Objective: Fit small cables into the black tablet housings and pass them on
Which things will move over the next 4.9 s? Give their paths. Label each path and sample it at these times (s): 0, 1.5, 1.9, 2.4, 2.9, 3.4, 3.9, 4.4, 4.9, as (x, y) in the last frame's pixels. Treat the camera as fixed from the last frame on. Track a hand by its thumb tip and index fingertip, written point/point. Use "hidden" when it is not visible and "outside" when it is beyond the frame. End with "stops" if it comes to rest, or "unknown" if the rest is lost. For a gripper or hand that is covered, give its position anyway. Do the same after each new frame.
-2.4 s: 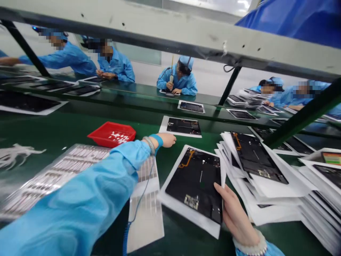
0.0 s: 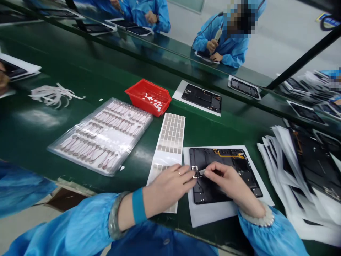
small thin wired component: hidden hidden hidden hidden hidden hidden hidden (111, 152) (94, 147)
left hand: (189, 187)/(194, 183) (190, 190)/(195, 176) (191, 193)/(195, 177) (194, 188)/(197, 178) (196, 188)/(199, 177) (198, 190)/(198, 174) (114, 155)/(115, 149) (116, 155)/(113, 154) (101, 144)/(96, 149)
right hand: (206, 171)/(207, 176) (201, 174)/(200, 179) (215, 167)/(212, 170) (215, 168)/(211, 171) (214, 168)/(211, 171) (213, 173)/(212, 173) unknown

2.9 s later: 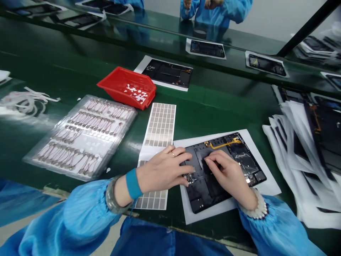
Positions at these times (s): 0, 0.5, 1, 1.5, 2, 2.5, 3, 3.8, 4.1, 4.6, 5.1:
small thin wired component: hidden hidden hidden (91, 156) (61, 155) (73, 171) (85, 160) (146, 179) (201, 193) hidden hidden
left hand: (189, 184)/(192, 172) (190, 187)/(190, 169) (93, 159)/(95, 152) (96, 159)/(94, 158) (67, 150)/(65, 157) (65, 184)/(82, 176) (66, 166)/(88, 156) (139, 186)/(149, 181) (198, 202)/(196, 194) (200, 202)/(201, 190) (199, 201)/(200, 188)

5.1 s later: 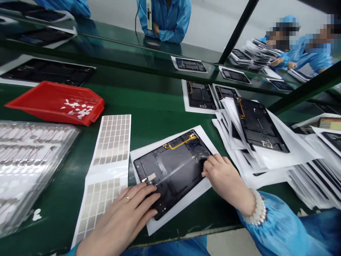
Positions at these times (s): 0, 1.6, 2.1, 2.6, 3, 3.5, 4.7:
black tablet housing on white foam sheet: (174, 172) (106, 75) stops
black tablet housing on white foam sheet: (200, 95) (188, 95) (196, 120) (208, 161) (180, 174) stops
small grey adhesive patch: hidden hidden hidden hidden hidden (118, 174) (166, 185)
right hand: (204, 171)/(206, 173) (195, 94)/(199, 92) unknown

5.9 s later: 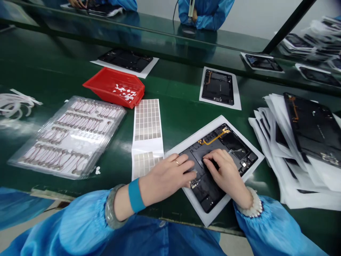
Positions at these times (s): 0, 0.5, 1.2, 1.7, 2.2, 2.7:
left hand: (191, 184)/(192, 175) (191, 184)/(192, 173) (192, 189)/(195, 171) (64, 159)/(75, 154) (78, 157)/(77, 161) (90, 207)/(99, 209)

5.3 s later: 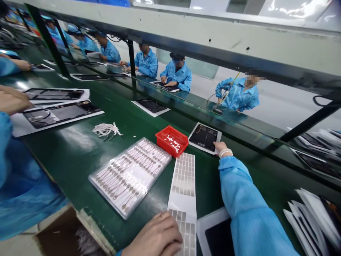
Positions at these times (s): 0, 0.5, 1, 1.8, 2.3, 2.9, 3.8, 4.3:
black tablet housing on white foam sheet: (205, 137) (219, 171) outside stops
small grey adhesive patch: hidden hidden hidden (231, 255) outside outside outside outside
left hand: (178, 249)/(180, 248) (175, 220)/(177, 222) (184, 219)/(186, 212) (195, 246)/(198, 227) outside outside outside outside

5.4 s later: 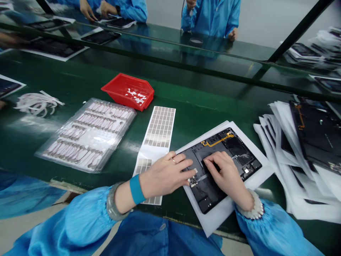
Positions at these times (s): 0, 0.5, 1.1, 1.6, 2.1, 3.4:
small thin wired component: hidden hidden (87, 117) (74, 144) (89, 149) (185, 183)
left hand: (189, 181)/(192, 171) (128, 152)/(135, 154) (90, 115)/(97, 119) (70, 151)/(83, 153) (81, 154)/(93, 150) (184, 187)/(182, 195)
right hand: (206, 161)/(205, 165) (209, 166)/(208, 162) (161, 159)/(168, 162) (63, 142)/(79, 141) (77, 146)/(92, 147) (184, 188)/(185, 189)

